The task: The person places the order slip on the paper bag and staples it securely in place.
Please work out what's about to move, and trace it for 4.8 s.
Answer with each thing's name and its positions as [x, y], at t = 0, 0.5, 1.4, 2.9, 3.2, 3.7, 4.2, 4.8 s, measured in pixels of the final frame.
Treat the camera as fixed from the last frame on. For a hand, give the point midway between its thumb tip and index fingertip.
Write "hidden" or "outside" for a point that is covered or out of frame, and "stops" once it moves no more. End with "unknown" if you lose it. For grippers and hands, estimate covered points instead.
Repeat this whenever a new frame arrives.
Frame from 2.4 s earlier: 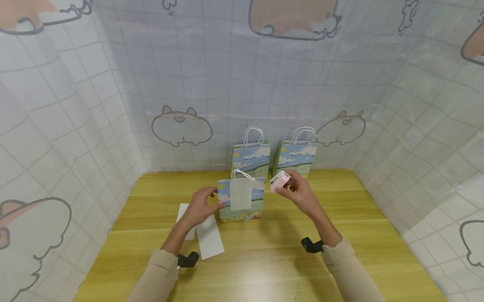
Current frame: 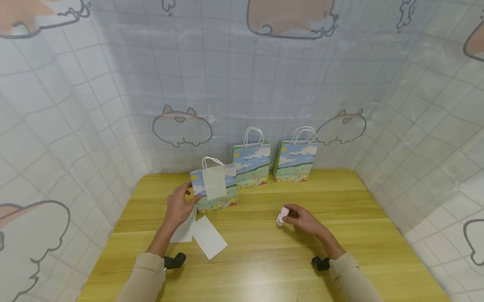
landscape-print paper bag with white slip: [215, 188] [210, 187] [208, 180] [184, 174] [178, 174] stops
left hand: [190, 189] [184, 185] [182, 178] [155, 175] [150, 175] [147, 176] [147, 178] [156, 185]
right hand: [277, 214] [277, 214] [275, 215] [276, 212] [276, 212] [276, 212] [276, 212] [278, 196]

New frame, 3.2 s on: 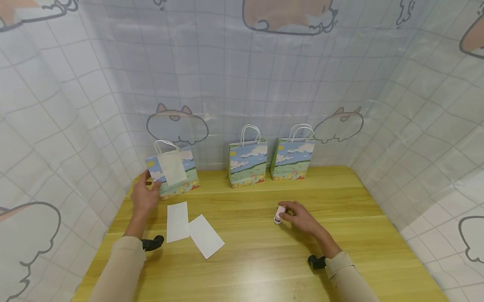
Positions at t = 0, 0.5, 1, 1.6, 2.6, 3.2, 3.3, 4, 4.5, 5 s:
landscape-print paper bag: [247, 163] [247, 163] [247, 163] [247, 163] [247, 163] [247, 163] [247, 163] [246, 164] [242, 166] [239, 170]
left hand: [145, 174] [142, 175] [142, 178] [151, 185] [186, 223] [192, 228] [191, 228] [189, 228] [190, 231] [195, 233]
right hand: [273, 210] [273, 211] [273, 210] [275, 194] [264, 166] [257, 160] [258, 160] [256, 160] [255, 160] [253, 164]

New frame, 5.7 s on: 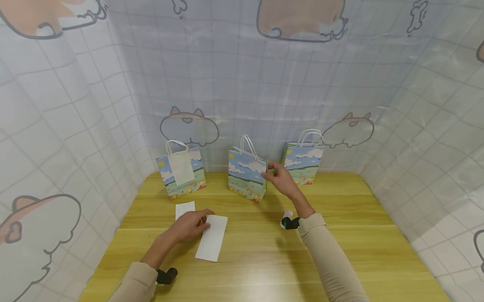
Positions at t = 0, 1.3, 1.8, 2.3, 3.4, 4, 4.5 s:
landscape-print paper bag: [247, 175] [245, 187] [243, 195] [242, 200] [242, 205] stops
white order slip: [212, 237] [226, 231] [233, 210] [237, 200] [242, 202] stops
left hand: [205, 222] [215, 216] [220, 205] [223, 194] [226, 191] stops
right hand: [258, 171] [259, 183] [258, 188] [256, 193] [245, 188] stops

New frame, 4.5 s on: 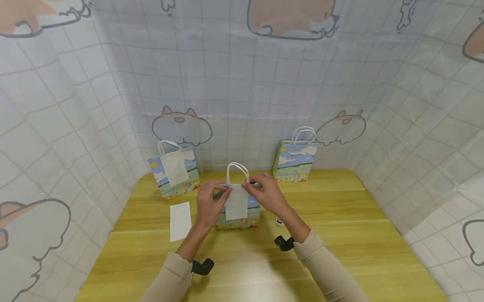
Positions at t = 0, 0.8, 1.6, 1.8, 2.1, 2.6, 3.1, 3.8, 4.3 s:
right hand: [236, 187] [238, 188] [245, 190] [250, 192] [262, 204] [269, 213] stops

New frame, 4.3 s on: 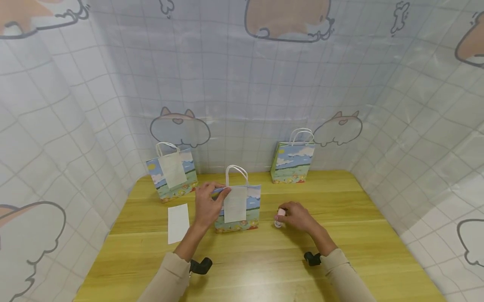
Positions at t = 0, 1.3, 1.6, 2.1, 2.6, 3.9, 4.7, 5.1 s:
small pink stapler: [280, 218] [275, 217] [273, 213] [271, 210] [269, 202] [265, 174] [252, 171] [245, 171]
right hand: [270, 216] [264, 216] [262, 212] [260, 208] [258, 200] [254, 173] [241, 168] [233, 170]

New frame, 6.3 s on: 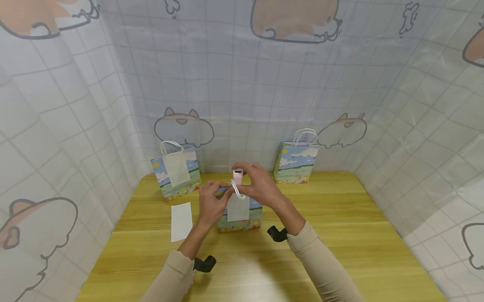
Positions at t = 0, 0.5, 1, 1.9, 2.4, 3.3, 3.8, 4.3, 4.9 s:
right hand: [225, 180] [226, 183] [228, 185] [228, 185] [228, 184] [230, 185] [230, 185] [231, 185] [235, 187]

